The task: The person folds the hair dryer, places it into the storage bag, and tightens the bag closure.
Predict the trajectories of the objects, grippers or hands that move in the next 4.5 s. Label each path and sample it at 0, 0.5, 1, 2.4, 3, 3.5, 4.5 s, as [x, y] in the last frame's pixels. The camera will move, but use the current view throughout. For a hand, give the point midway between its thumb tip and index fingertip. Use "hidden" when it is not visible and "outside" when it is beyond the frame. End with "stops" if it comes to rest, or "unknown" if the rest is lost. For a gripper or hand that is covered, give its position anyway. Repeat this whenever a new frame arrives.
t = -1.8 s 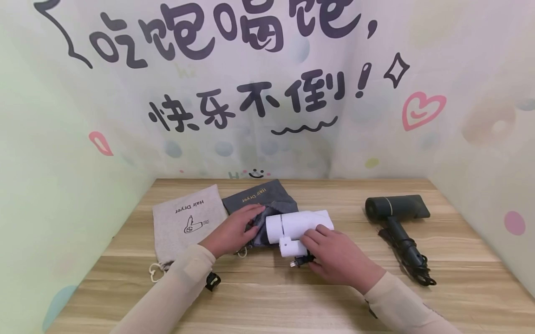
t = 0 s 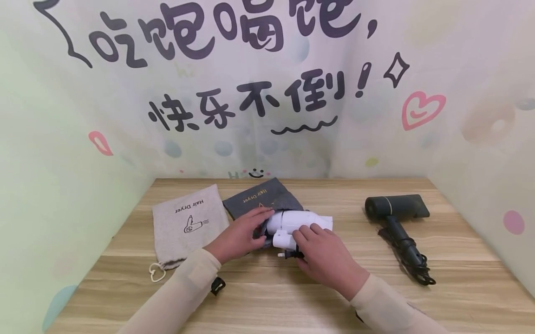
white folding hair dryer: [298, 229] [297, 228] [296, 227] [297, 230] [297, 234] [295, 244] [294, 247]
left hand: [270, 224] [273, 226] [273, 227] [279, 229] [276, 237] [277, 246] [281, 250]
right hand: [296, 248] [294, 245] [289, 243] [285, 241] [284, 247] [287, 239] [289, 226]

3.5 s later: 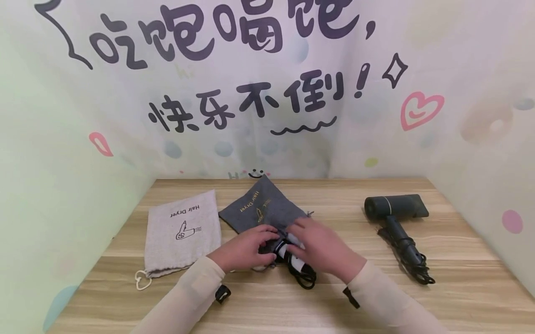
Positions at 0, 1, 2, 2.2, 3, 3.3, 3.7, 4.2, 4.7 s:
dark gray drawstring bag: [263, 212] [261, 210] [264, 208] [265, 208] [277, 204] [281, 203] stops
right hand: [286, 239] [288, 226] [286, 226] [287, 225] [287, 224] [288, 224] [288, 224] [294, 225] [299, 235]

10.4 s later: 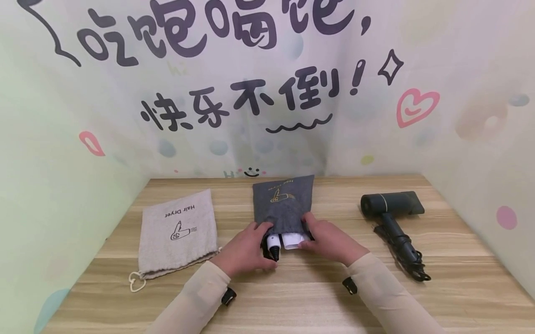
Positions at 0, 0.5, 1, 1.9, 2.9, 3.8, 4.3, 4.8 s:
left hand: [274, 243] [274, 243] [273, 244] [270, 242] [260, 232] [262, 237] [269, 251] [270, 250]

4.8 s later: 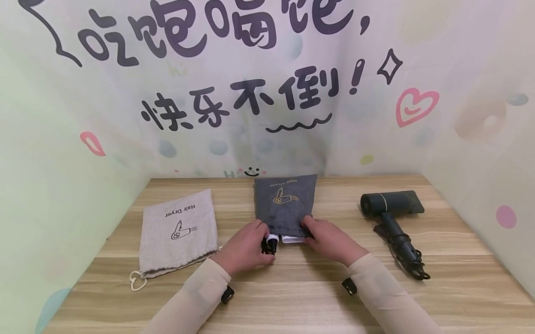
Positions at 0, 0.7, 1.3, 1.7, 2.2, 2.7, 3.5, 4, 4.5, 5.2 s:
left hand: [270, 249] [269, 252] [267, 249] [269, 247] [268, 242] [263, 238] [255, 239] [263, 241] [269, 245] [266, 246]
right hand: [303, 235] [303, 235] [303, 232] [302, 233] [306, 231] [305, 231] [304, 233] [308, 232] [314, 238] [299, 228]

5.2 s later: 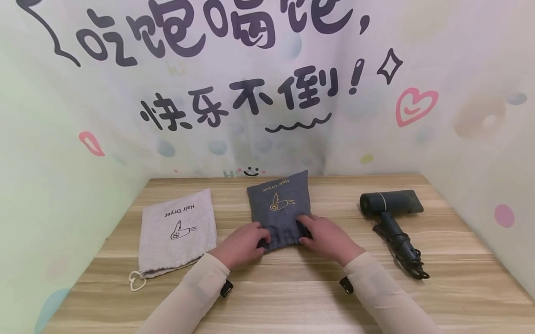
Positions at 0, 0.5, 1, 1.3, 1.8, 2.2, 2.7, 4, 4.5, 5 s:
left hand: [265, 246] [263, 242] [261, 247] [251, 251] [245, 253] [248, 252] [241, 250] [247, 253] [252, 254] [252, 252]
right hand: [298, 228] [298, 231] [303, 230] [319, 233] [326, 243] [327, 241] [334, 231] [324, 235] [326, 240] [331, 242]

